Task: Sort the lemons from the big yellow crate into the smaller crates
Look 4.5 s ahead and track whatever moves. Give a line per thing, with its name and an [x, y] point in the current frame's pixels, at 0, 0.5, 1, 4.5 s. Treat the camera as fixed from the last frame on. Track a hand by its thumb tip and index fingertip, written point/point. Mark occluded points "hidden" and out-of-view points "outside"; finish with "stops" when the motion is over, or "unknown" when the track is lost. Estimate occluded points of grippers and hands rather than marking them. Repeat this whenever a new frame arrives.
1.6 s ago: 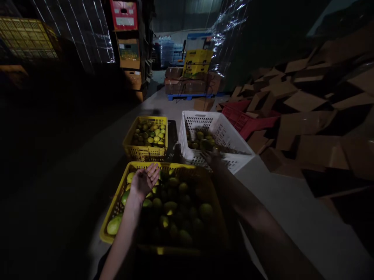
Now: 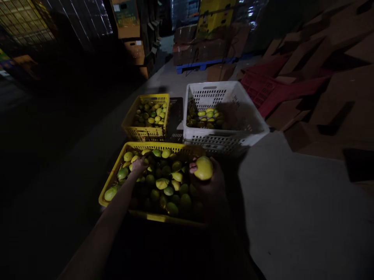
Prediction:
large round yellow lemon: [203, 168] [187, 166] [168, 164] [172, 162]
small yellow lemon: [144, 163] [139, 149] hidden [151, 158]
left hand: [149, 163]/[146, 159] [134, 144]/[142, 146] unknown
right hand: [208, 154]/[200, 158] [193, 154]/[187, 156] [173, 152]/[173, 156] [176, 150]/[171, 152]

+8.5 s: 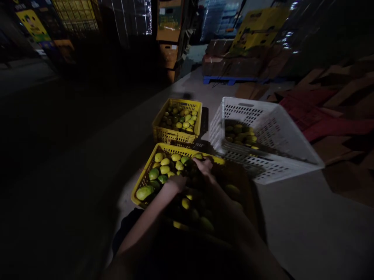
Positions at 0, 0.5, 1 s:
left hand: [188, 189]/[185, 188] [159, 188]/[154, 184] [164, 192]/[158, 185]

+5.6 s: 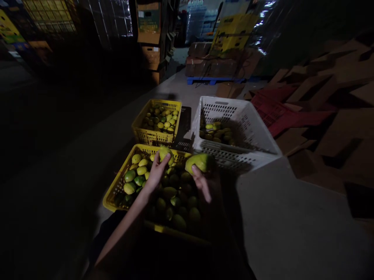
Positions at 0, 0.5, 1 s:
long pale green lemon: [165, 155] [173, 158] [173, 157]
left hand: [170, 153]/[167, 150] [180, 165]/[174, 149] [180, 163]/[173, 150]

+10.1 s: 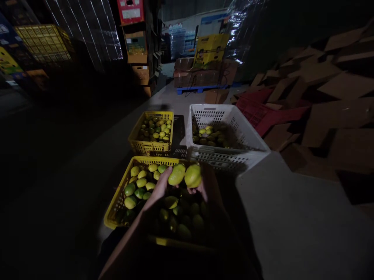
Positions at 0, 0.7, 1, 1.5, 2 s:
plump yellow-green lemon: [193, 176] [187, 169] [186, 170] [188, 169] [188, 168]
pear-shaped yellow-green lemon: [177, 174] [171, 168] stops
left hand: [170, 166]/[176, 171] [167, 159]/[177, 163] [168, 161]/[177, 164] [171, 163]/[178, 171] [178, 177]/[170, 160]
right hand: [196, 160]/[186, 173] [185, 169]/[181, 168] [184, 168]/[182, 172] [188, 167]/[186, 173] [182, 177]/[187, 164]

